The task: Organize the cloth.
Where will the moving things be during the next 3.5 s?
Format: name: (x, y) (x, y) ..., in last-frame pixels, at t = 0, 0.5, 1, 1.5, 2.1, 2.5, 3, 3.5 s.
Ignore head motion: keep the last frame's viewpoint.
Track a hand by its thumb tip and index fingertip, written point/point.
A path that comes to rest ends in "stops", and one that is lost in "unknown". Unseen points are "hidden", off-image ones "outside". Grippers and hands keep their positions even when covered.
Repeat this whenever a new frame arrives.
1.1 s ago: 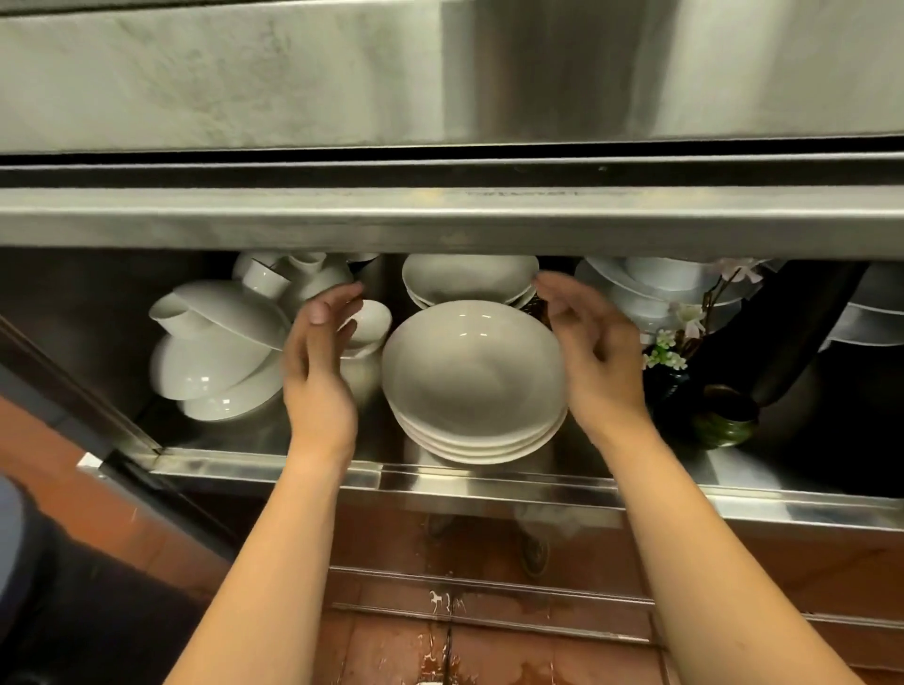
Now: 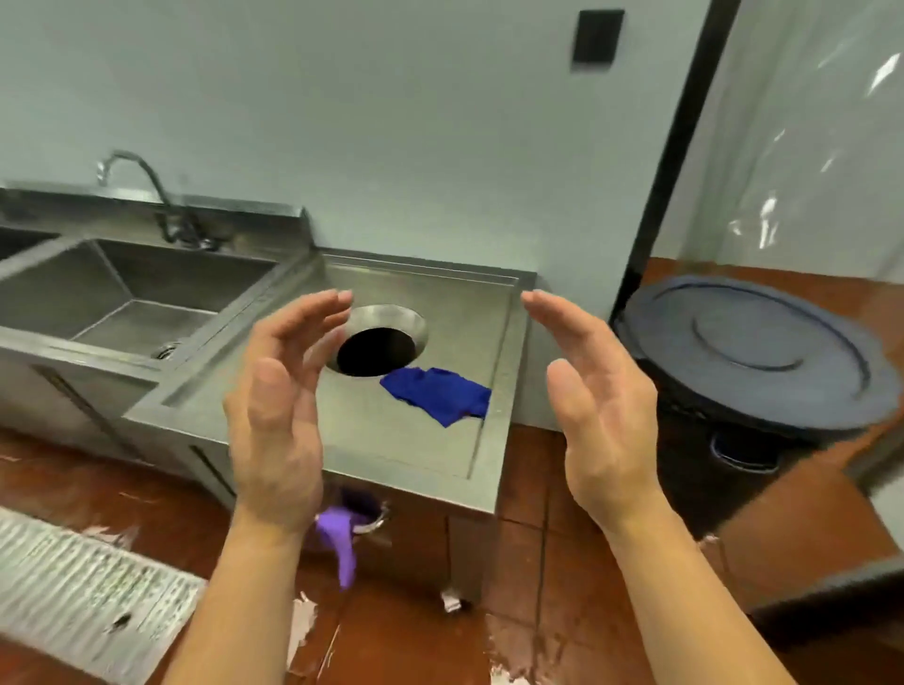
blue cloth: (439, 394) (439, 394) (439, 394) (437, 394) (417, 365) (400, 352) (419, 390) (426, 398)
left hand: (275, 328)/(325, 290) (266, 273)/(298, 254) (391, 312)/(397, 303) (427, 392)/(431, 371) (400, 363)/(408, 350) (380, 338)/(389, 336) (401, 378)/(407, 368) (417, 377)/(424, 372)
right hand: (545, 356)/(529, 299) (406, 272)/(405, 246) (457, 308)/(462, 299) (447, 395)/(464, 380) (429, 360)/(433, 357) (421, 351)/(431, 337) (444, 385)/(452, 374) (449, 388)/(458, 380)

